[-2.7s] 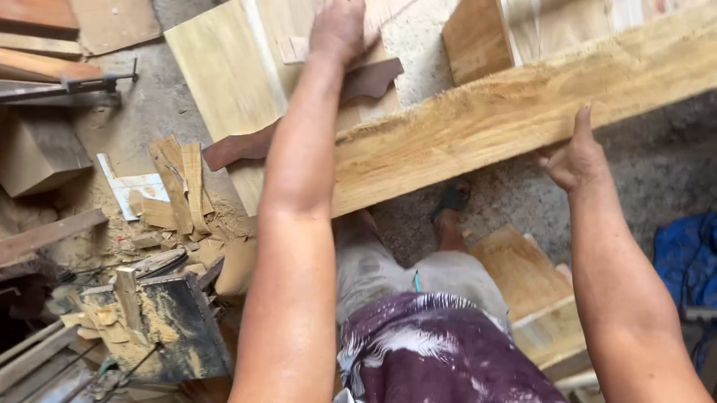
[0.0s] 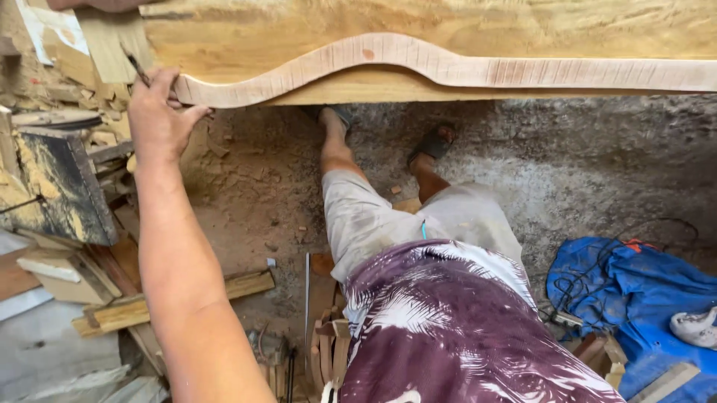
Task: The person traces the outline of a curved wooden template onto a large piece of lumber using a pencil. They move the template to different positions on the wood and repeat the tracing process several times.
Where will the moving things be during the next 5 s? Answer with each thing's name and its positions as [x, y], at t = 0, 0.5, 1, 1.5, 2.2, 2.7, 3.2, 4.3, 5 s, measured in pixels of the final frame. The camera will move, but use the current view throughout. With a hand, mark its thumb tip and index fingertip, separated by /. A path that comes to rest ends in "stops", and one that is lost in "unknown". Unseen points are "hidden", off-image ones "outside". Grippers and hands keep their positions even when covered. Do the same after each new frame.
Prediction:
pale curved wooden template: [454, 71] [450, 75] [452, 70] [459, 74] [454, 69] [456, 64] [412, 51] [416, 51] [443, 58]
black pencil with yellow end: [139, 71] [186, 68] [189, 74] [182, 73] [198, 69] [184, 61] [179, 46] [185, 49] [191, 55]
left hand: [210, 111]/[184, 77] [227, 118]/[218, 82] [214, 109]/[211, 88] [209, 106]/[207, 93] [224, 111]/[220, 85] [216, 97]/[213, 72] [205, 72]/[204, 62] [210, 95]/[205, 68] [217, 92]/[211, 64]

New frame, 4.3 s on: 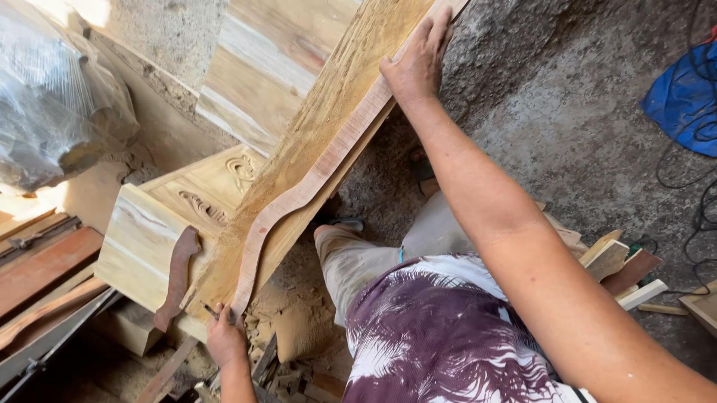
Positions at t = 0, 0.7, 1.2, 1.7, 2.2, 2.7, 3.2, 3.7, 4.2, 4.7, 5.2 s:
pale curved wooden template: [306, 190] [312, 187] [334, 159] [371, 107] [377, 93] [378, 92] [362, 113] [318, 181] [269, 195] [305, 155] [265, 196]
black pencil with yellow end: [213, 312] [215, 315] [314, 123] [400, 27] outside outside [384, 31] [267, 194] [236, 218] [350, 85] [246, 200]
left hand: [242, 320]/[229, 309] [240, 318]/[226, 309] [295, 121]/[319, 124] unknown
right hand: [385, 59]/[435, 14] [393, 92]/[427, 15] [389, 90]/[437, 9] [391, 88]/[436, 9] [387, 84]/[432, 8] [389, 90]/[423, 41] [388, 89]/[433, 11] [409, 80]/[434, 23] [352, 125]/[363, 88] [315, 217]/[300, 187] [301, 233]/[285, 198]

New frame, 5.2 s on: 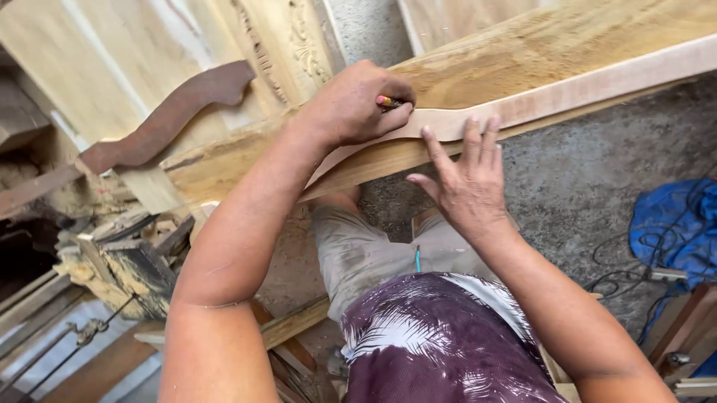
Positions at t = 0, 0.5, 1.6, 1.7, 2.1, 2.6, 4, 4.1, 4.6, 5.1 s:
pale curved wooden template: [450, 124] [427, 127] [352, 173] [342, 171] [333, 165] [367, 148] [330, 166] [339, 172] [394, 193] [384, 189]
black pencil with yellow end: [390, 102] [262, 193] [230, 210] [230, 208] [228, 207] [254, 212] [166, 251] [175, 257] [249, 299] [238, 250]
left hand: [405, 111]/[406, 104] [275, 183]/[275, 174] [247, 220]/[230, 204] [246, 219]/[230, 203] [245, 219]/[228, 204] [264, 195]/[259, 174] [170, 235]/[170, 226] [175, 241]/[164, 233] [244, 286]/[236, 282] [237, 247]/[222, 245]
right hand: [409, 181]/[426, 128] [410, 180]/[428, 131] [360, 195]/[349, 148] [354, 196]/[345, 152] [350, 197]/[336, 157] [347, 197]/[334, 156] [347, 189]/[330, 157] [351, 188]/[337, 159] [359, 177]/[337, 155] [380, 135]/[344, 159]

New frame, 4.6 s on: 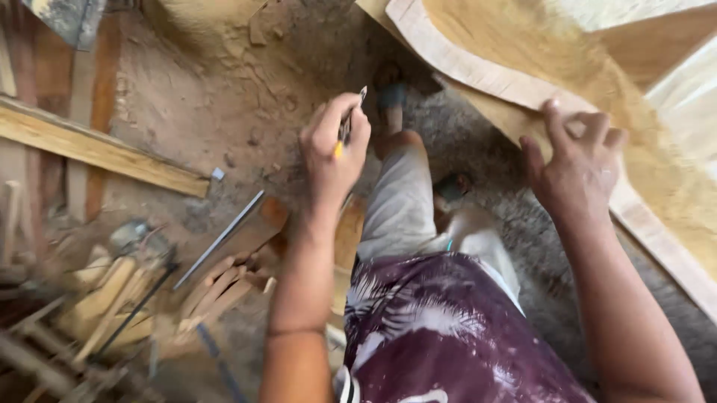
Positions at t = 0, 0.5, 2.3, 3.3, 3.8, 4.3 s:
pale curved wooden template: [622, 201] [589, 186] [625, 228] hidden hidden [689, 278]
black pencil with yellow end: [348, 123] [380, 72] [584, 254] outside outside outside
left hand: [363, 109]/[360, 96] [385, 68]/[373, 48] [591, 249]/[579, 235] outside outside [655, 400]/[652, 391]
right hand: [529, 150]/[547, 119] [597, 148]/[536, 126] [631, 210]/[607, 177] unknown

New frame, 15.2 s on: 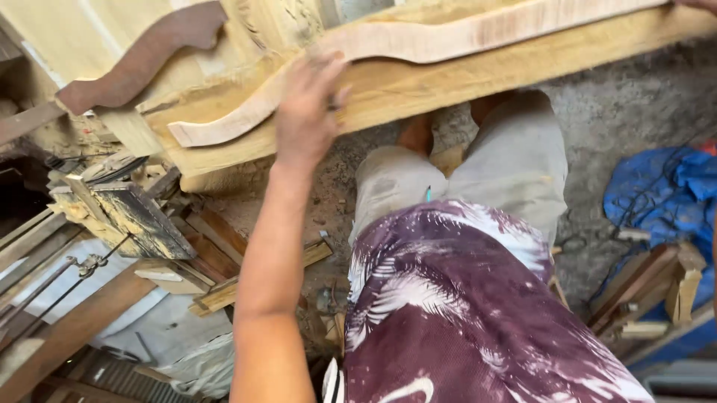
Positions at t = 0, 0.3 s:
black pencil with yellow end: [333, 101] [407, 9]
left hand: [346, 88]/[336, 65] [404, 49]/[414, 38]

